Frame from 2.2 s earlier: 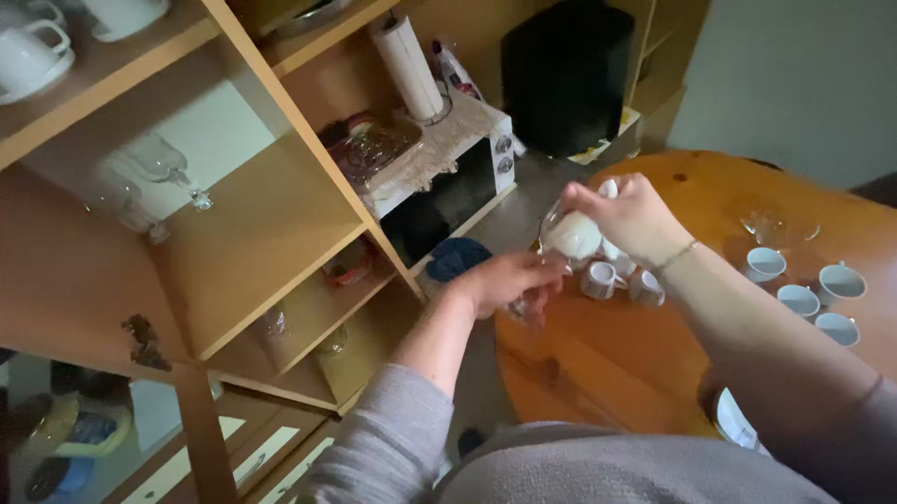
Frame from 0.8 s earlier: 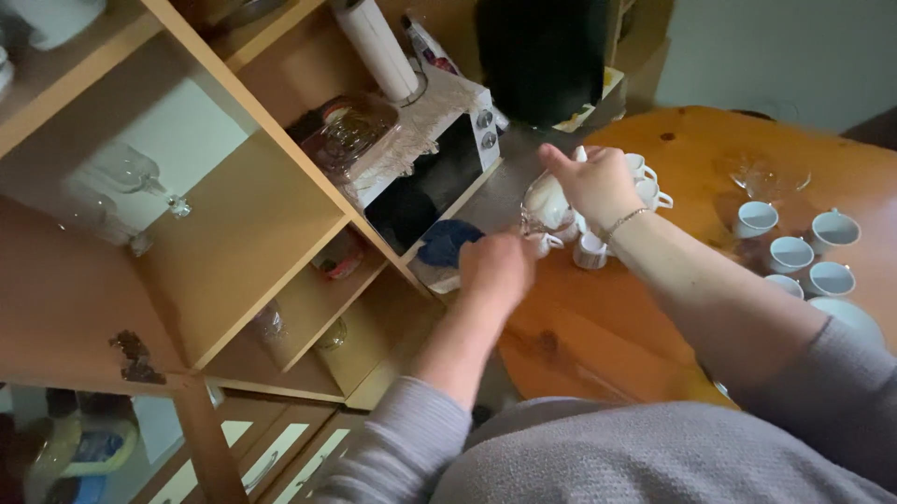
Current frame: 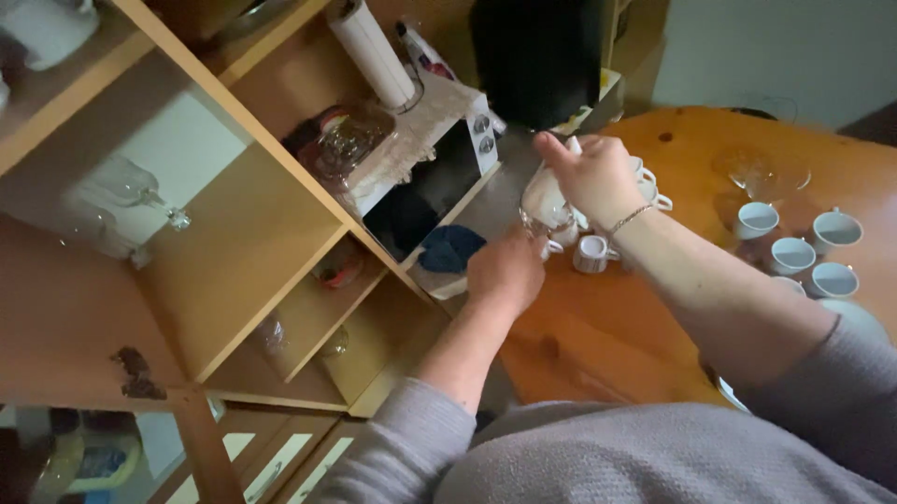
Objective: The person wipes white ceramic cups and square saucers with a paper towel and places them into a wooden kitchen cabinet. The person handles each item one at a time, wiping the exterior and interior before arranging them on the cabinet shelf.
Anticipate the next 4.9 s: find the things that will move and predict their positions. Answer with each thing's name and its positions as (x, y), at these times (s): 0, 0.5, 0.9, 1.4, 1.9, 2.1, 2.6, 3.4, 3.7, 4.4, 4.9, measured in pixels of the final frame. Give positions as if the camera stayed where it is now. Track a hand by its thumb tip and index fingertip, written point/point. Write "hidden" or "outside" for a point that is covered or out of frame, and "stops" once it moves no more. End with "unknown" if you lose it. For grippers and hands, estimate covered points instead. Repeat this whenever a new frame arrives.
clear stemmed wine glass: (542, 207) (518, 194) (528, 231) (534, 211) (468, 177) (410, 164) (352, 168) (229, 207) (223, 185) (210, 144) (182, 138)
white paper towel sheet: (549, 193) (534, 126) (512, 163) (530, 174) (518, 254) (507, 261) (456, 297) (299, 194) (312, 197) stops
left hand: (541, 240)/(524, 247) (501, 198)/(540, 234) (508, 195)/(556, 247) (527, 221)/(561, 264) (496, 218)/(482, 214) (438, 200)/(454, 209) (389, 203)/(393, 210) (277, 222)/(271, 221) (257, 210)/(265, 212) (239, 168)/(240, 169) (232, 153)/(218, 148)
right hand: (544, 145)/(563, 174) (544, 174)/(561, 196) (512, 196)/(510, 199) (563, 176)/(550, 160) (515, 184)/(498, 189) (494, 199)/(487, 229) (415, 219)/(425, 272) (250, 161)/(289, 136) (282, 153)/(304, 148) (282, 143)/(304, 139) (285, 144)/(309, 142)

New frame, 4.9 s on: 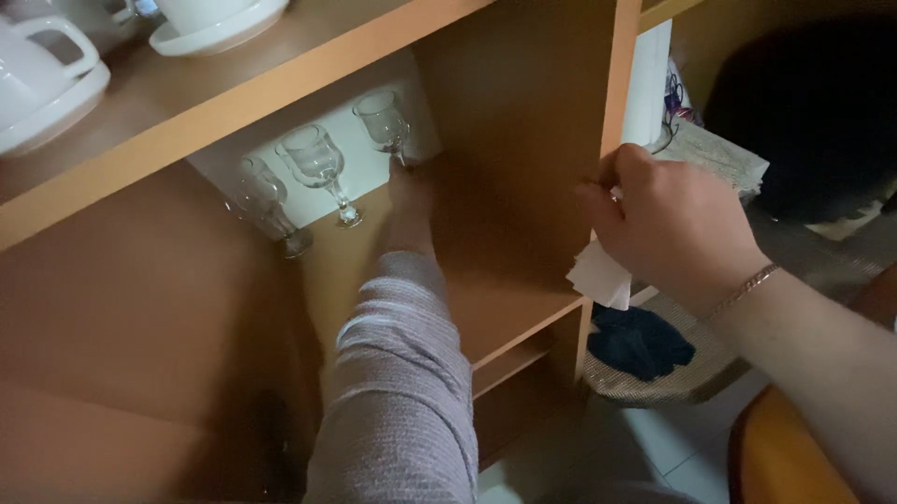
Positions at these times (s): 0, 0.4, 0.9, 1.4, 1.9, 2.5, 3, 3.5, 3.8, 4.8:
white paper towel sheet: (601, 274) (605, 275) (732, 313) outside outside outside outside outside outside outside
left hand: (429, 160)/(410, 149) (422, 172)/(411, 159) (455, 161)/(453, 161) (643, 207)/(627, 197) (873, 391)/(868, 373) outside outside outside outside outside
right hand: (590, 186)/(618, 192) (588, 190)/(626, 192) (744, 237)/(748, 236) outside outside outside outside outside outside outside

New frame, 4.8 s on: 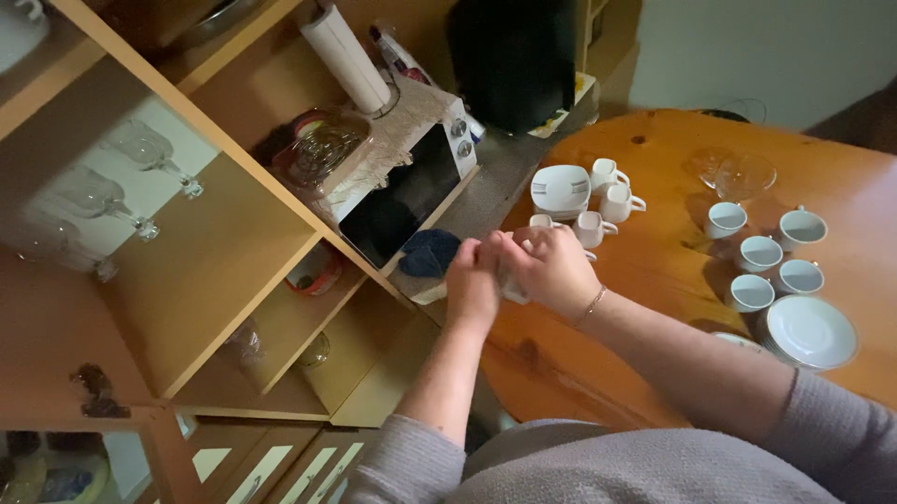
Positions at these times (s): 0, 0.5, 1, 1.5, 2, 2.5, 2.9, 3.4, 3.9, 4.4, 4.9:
white paper towel sheet: (516, 284) (538, 287) (535, 295) (547, 291) (552, 275) (522, 242) (550, 190) (513, 239) (501, 250) (504, 241) (552, 247)
small white striped cup: (505, 266) (518, 259) (513, 260) (522, 254) (537, 241) (519, 256) (539, 237) (494, 213) (506, 222) (505, 219) (493, 242)
left hand: (495, 238)/(500, 256) (535, 258)/(513, 244) (508, 225)/(513, 243) (507, 228)/(526, 242) (536, 225)/(521, 234) (497, 219)/(530, 257) (529, 210)/(542, 223) (469, 197)/(504, 213) (481, 199)/(516, 216) (482, 205)/(516, 221) (495, 224)/(480, 233)
right hand: (498, 240)/(510, 256) (512, 209)/(516, 258) (509, 222)/(514, 250) (524, 213)/(524, 266) (544, 182)/(549, 238) (511, 248)/(526, 252) (583, 181)/(576, 181) (515, 265)/(508, 262) (524, 257)/(519, 251) (516, 261)/(509, 250) (562, 248)/(572, 253)

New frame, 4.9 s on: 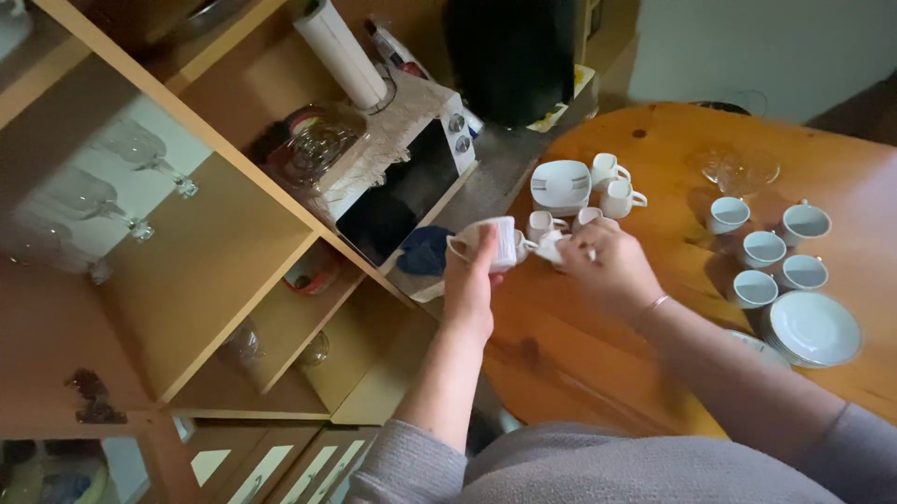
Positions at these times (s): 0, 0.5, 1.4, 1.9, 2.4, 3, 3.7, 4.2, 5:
white paper towel sheet: (552, 248) (672, 282) (791, 426) (795, 397) (696, 233) (495, 217) (377, 207) (335, 223) (383, 243)
small white striped cup: (492, 244) (520, 293) (562, 301) (551, 307) (551, 307) (551, 307) hidden hidden hidden
white square striped saucer: (757, 347) (757, 347) (745, 354) (743, 326) (638, 275) (450, 286) (348, 286) (312, 311) (306, 304)
left hand: (493, 226)/(478, 234) (540, 308)/(509, 277) (569, 321)/(552, 288) (612, 278)/(607, 269) (543, 220)/(603, 216) (402, 233)/(468, 212) (328, 243)/(382, 229) (293, 272)/(344, 246) (292, 270)/(330, 261)
right hand: (562, 249)/(573, 254) (679, 270)/(689, 272) (767, 382)/(787, 395) (758, 352)/(787, 352) (723, 198)/(717, 213) (496, 273)/(477, 257) (380, 260)/(369, 247) (345, 277)/(335, 268) (357, 216)/(353, 235)

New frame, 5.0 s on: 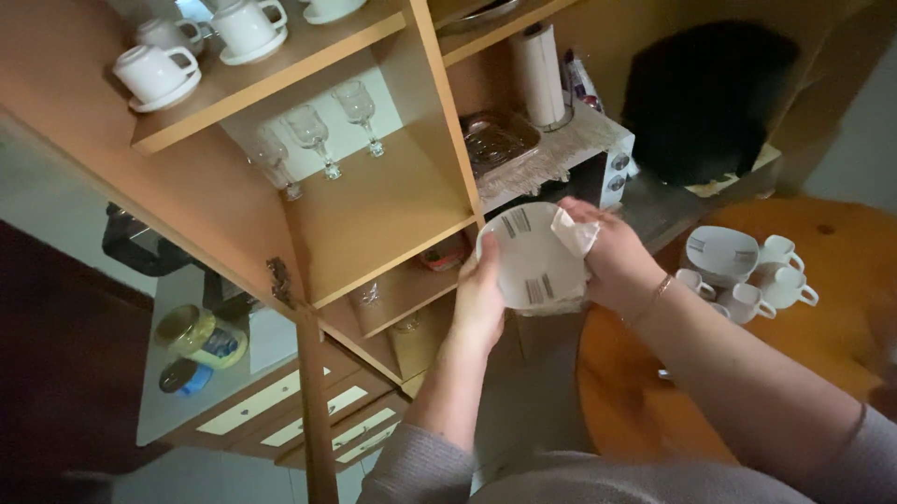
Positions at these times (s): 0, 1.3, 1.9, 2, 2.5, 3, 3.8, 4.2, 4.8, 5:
white paper towel sheet: (575, 235) (391, 235) (359, 232) (349, 232) (327, 236) (333, 245) (379, 234) (478, 263) (701, 383) (714, 423)
white square striped saucer: (533, 255) (357, 209) (334, 217) (325, 219) (303, 217) stops
left hand: (490, 231)/(512, 237) (342, 233)/(344, 242) (347, 281)/(337, 273) (346, 282)/(334, 264) (359, 296)/(344, 273) (357, 296)/(344, 292) (357, 280)/(351, 277) (445, 258)/(443, 259) (558, 319)/(560, 322) (568, 327)/(569, 329)
right hand: (564, 205)/(550, 220) (376, 218)/(379, 219) (356, 207)/(364, 212) (346, 213)/(357, 218) (301, 218)/(316, 210) (311, 236)/(333, 224) (365, 210)/(371, 206) (474, 228)/(472, 218) (687, 348)/(702, 331) (685, 406)/(678, 350)

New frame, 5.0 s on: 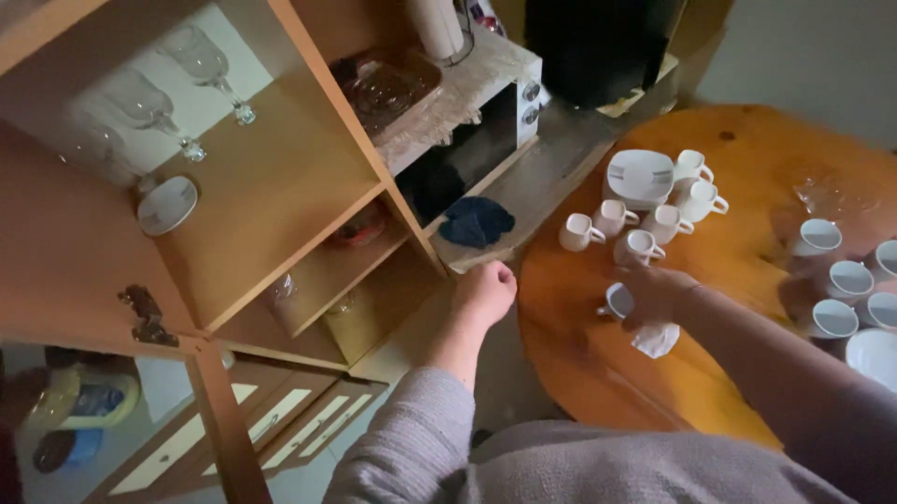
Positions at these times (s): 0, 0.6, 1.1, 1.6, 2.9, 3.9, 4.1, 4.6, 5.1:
white paper towel sheet: (655, 337) (569, 297) (416, 270) (284, 230) (191, 223) (254, 207) (284, 229) (463, 258) (694, 317)
small white striped cup: (619, 300) (517, 236) (340, 228) (229, 223) (151, 214) (160, 210) stops
left hand: (510, 281)/(510, 283) (523, 256)/(495, 233) (369, 241)/(329, 206) (247, 260)/(208, 239) (257, 292)/(235, 282) (265, 309)/(258, 306) (260, 277)/(263, 279) (398, 266)/(395, 268) (559, 310)/(563, 312)
right hand: (627, 328)/(615, 276) (522, 266)/(511, 219) (343, 261)/(332, 196) (216, 243)/(215, 206) (147, 232)/(148, 200) (206, 181)/(223, 171) (243, 195)/(254, 186) (453, 215)/(464, 219) (699, 279)/(714, 282)

